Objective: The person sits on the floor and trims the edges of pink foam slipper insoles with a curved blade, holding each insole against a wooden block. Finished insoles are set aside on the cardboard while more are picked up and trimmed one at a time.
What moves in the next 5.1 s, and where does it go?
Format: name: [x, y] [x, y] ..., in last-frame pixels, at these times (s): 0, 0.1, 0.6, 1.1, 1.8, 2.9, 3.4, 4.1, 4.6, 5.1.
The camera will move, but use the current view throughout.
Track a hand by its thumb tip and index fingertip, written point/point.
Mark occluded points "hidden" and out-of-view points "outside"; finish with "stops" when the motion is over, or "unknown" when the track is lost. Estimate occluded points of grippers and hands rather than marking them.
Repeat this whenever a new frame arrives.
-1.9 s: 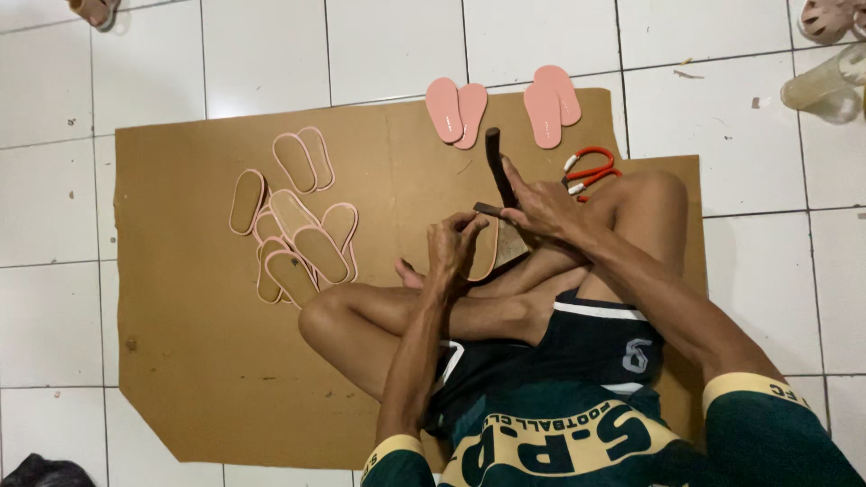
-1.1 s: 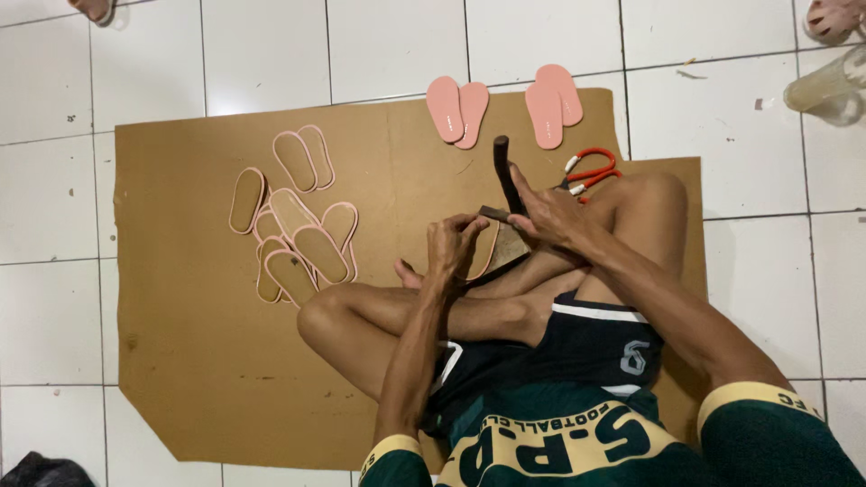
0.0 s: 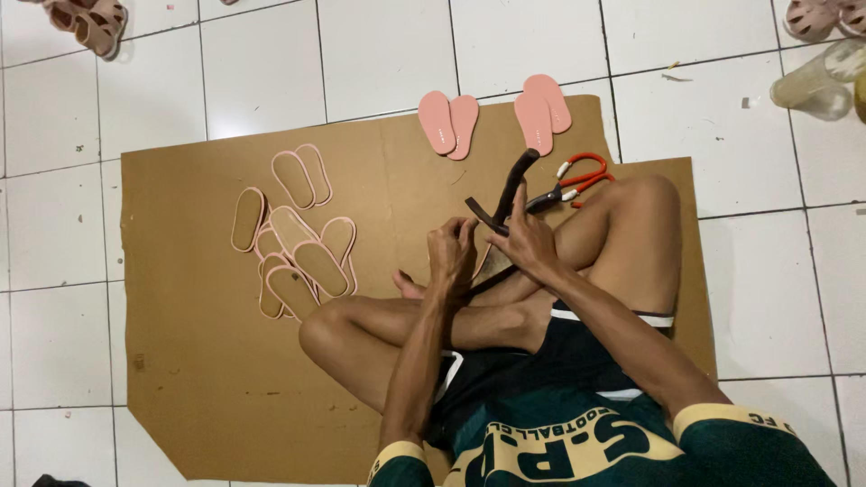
dark hammer-shaped tool with curved blade: [509, 193] [508, 193] [508, 188] [508, 190] [506, 185] [510, 182] [507, 188] [509, 190] [503, 184] [533, 175]
left hand: [471, 219]/[470, 226] [472, 219]/[469, 222] [484, 226]/[476, 226] [479, 224]/[477, 225] [490, 223]/[480, 221] [492, 224]/[478, 212] [493, 224]/[482, 221] [490, 225]/[483, 225] [493, 224]/[483, 224] [488, 218]/[484, 222]
right hand: [487, 240]/[527, 179] [486, 237]/[526, 181] [505, 220]/[516, 162] [509, 224]/[514, 166] [507, 220]/[516, 158] [516, 215]/[518, 153] [515, 221]/[512, 162] [516, 218]/[510, 162] [514, 215]/[501, 160] [529, 210]/[549, 146]

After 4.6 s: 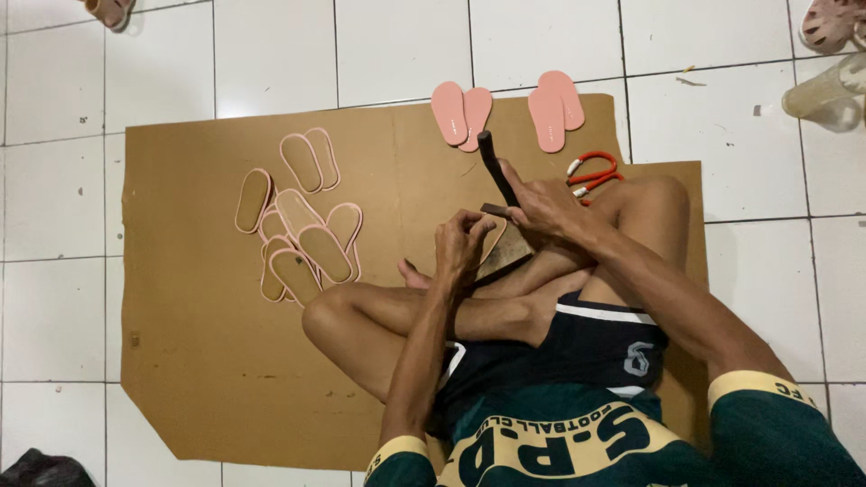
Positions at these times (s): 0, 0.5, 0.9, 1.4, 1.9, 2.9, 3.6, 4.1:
dark hammer-shaped tool with curved blade: [502, 181] [532, 174] [523, 193] [497, 172] [500, 172] [478, 191] [480, 185] [485, 180]
left hand: [491, 220]/[481, 220] [486, 214]/[482, 218] [492, 211]/[486, 208] [495, 217]/[482, 208] [486, 223]/[470, 206] [484, 236]/[470, 228] [481, 237]/[466, 228] [471, 239]/[452, 226]
right hand: [512, 213]/[501, 157] [527, 208]/[549, 145] [517, 229]/[542, 177] [504, 204]/[503, 147] [508, 204]/[503, 146] [495, 224]/[485, 173] [491, 219]/[488, 163] [491, 214]/[493, 150]

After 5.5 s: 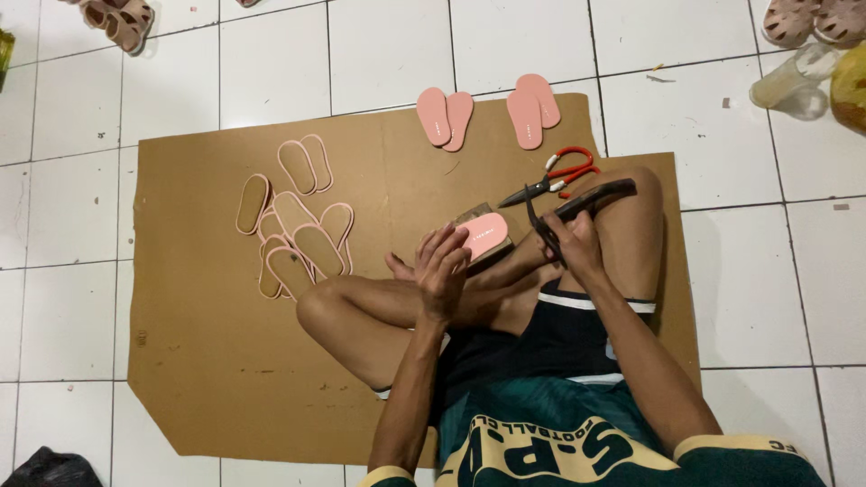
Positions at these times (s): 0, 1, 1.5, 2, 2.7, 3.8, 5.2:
dark hammer-shaped tool with curved blade: [571, 210] [558, 215] [575, 215] [548, 208] [555, 211] [496, 214] [516, 187]
pink and tan foam insole: [475, 239] [482, 254] [471, 228] [446, 199] [473, 247] [478, 245] [473, 229]
left hand: [468, 247]/[467, 248] [481, 261]/[491, 241] [476, 216]/[476, 213] [457, 213]/[449, 199] [468, 240]/[458, 214] [482, 234]/[458, 216] [485, 240]/[485, 222]
right hand: [547, 213]/[549, 223] [512, 249]/[536, 217] [538, 236]/[555, 213] [524, 232]/[544, 214] [529, 231]/[548, 204] [502, 235]/[503, 211] [506, 209]/[520, 203]

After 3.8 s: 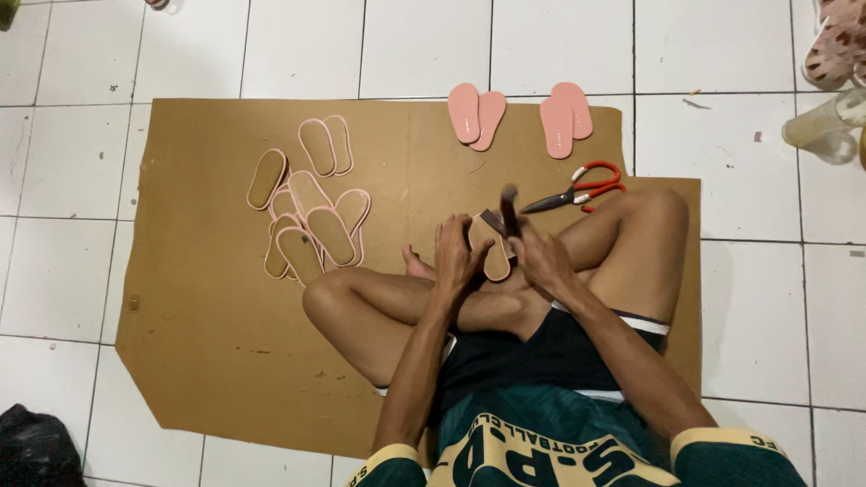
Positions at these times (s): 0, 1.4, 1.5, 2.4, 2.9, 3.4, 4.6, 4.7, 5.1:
dark hammer-shaped tool with curved blade: [510, 219] [533, 194] [547, 184] [530, 201] [519, 228] [514, 205] [572, 200] [568, 202] [557, 205]
pink and tan foam insole: [489, 248] [485, 231] [475, 224] [484, 230] [487, 242] [482, 243] [470, 248] [468, 247] [488, 240]
left hand: [494, 237]/[471, 216] [496, 243]/[498, 226] [490, 243]/[492, 227] [507, 249]/[496, 246] [498, 257]/[489, 239] [492, 260]/[487, 243] [458, 233]/[457, 220] [458, 235]/[454, 218] [488, 254]/[481, 247]
right hand: [513, 240]/[517, 217] [521, 215]/[535, 211] [530, 204]/[543, 209] [532, 212]/[539, 192] [515, 245]/[527, 248] [519, 227]/[521, 218] [532, 221]/[544, 227] [525, 225]/[539, 228] [513, 220]/[524, 219]

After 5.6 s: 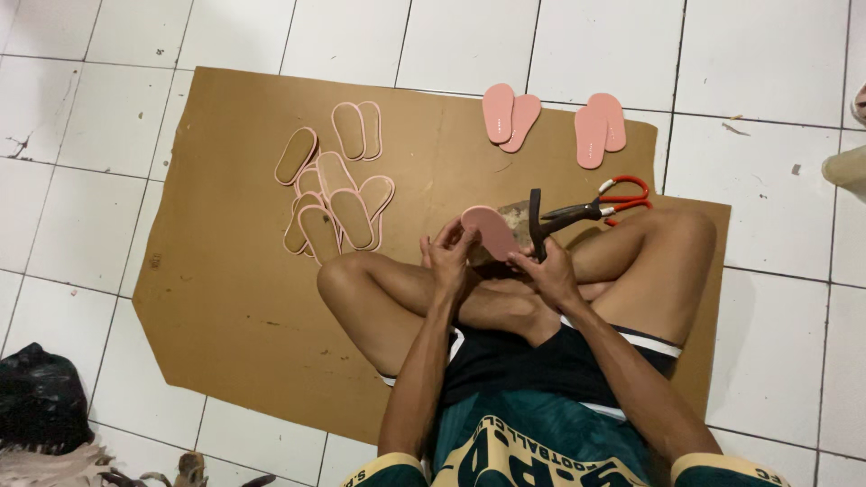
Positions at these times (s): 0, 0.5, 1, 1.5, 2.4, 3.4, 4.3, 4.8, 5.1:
dark hammer-shaped tool with curved blade: [555, 223] [615, 231] [692, 285] [647, 201] [597, 210] [566, 196] [569, 200] stops
pink and tan foam insole: [490, 234] [534, 191] [587, 111] stops
pink-rimmed tan foam insole: [350, 218] [350, 218] [350, 218] [350, 218] [341, 206] [483, 213] [502, 225] [499, 225] [474, 215]
left hand: [476, 222]/[465, 209] [516, 181]/[507, 149] [604, 219]/[601, 216] [499, 262]/[477, 275] [377, 193]/[357, 158] [470, 200]/[464, 201] [482, 221]/[478, 213] [479, 222]/[472, 217] [462, 208]/[459, 204]
right hand: [509, 250]/[520, 246] [577, 252]/[579, 251] [633, 299]/[637, 302] [622, 243]/[590, 224] [557, 220]/[561, 220] [524, 194]/[530, 192] [523, 208]/[526, 220] [522, 220]/[523, 217] [528, 199]/[526, 213]

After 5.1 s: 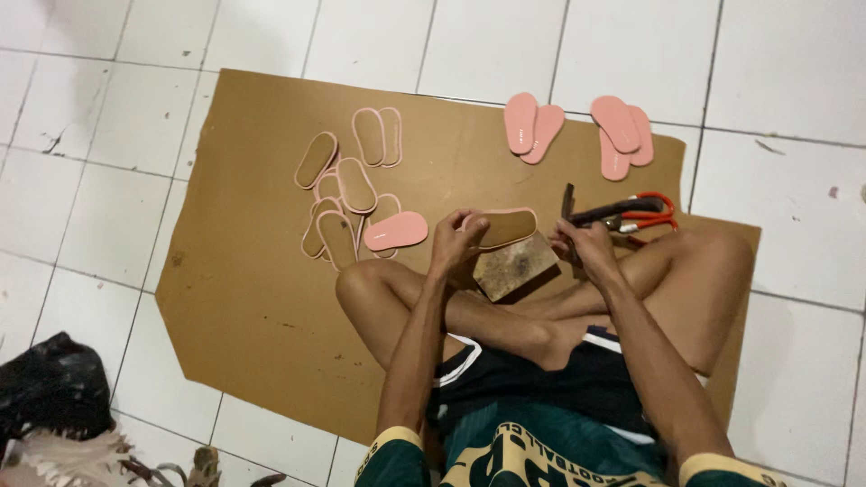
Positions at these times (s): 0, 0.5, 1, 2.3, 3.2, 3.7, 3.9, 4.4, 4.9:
dark hammer-shaped tool with curved blade: [599, 212] [600, 215] [614, 219] [559, 205] [567, 205] [555, 201] [556, 210] [552, 205] [549, 196]
pink-rimmed tan foam insole: [499, 229] [358, 212] [514, 240] [526, 245] stops
left hand: [486, 218]/[483, 213] [335, 193]/[332, 189] [504, 232]/[501, 226] [523, 235]/[515, 215] [523, 228]/[515, 213] [522, 230]/[520, 226] stops
right hand: [554, 210]/[550, 224] [556, 216]/[554, 230] [573, 217]/[573, 224] [544, 239]/[581, 184] [551, 241]/[588, 191] [541, 237]/[574, 186] [545, 246]/[577, 195] [541, 244]/[570, 191] [540, 229]/[566, 173]

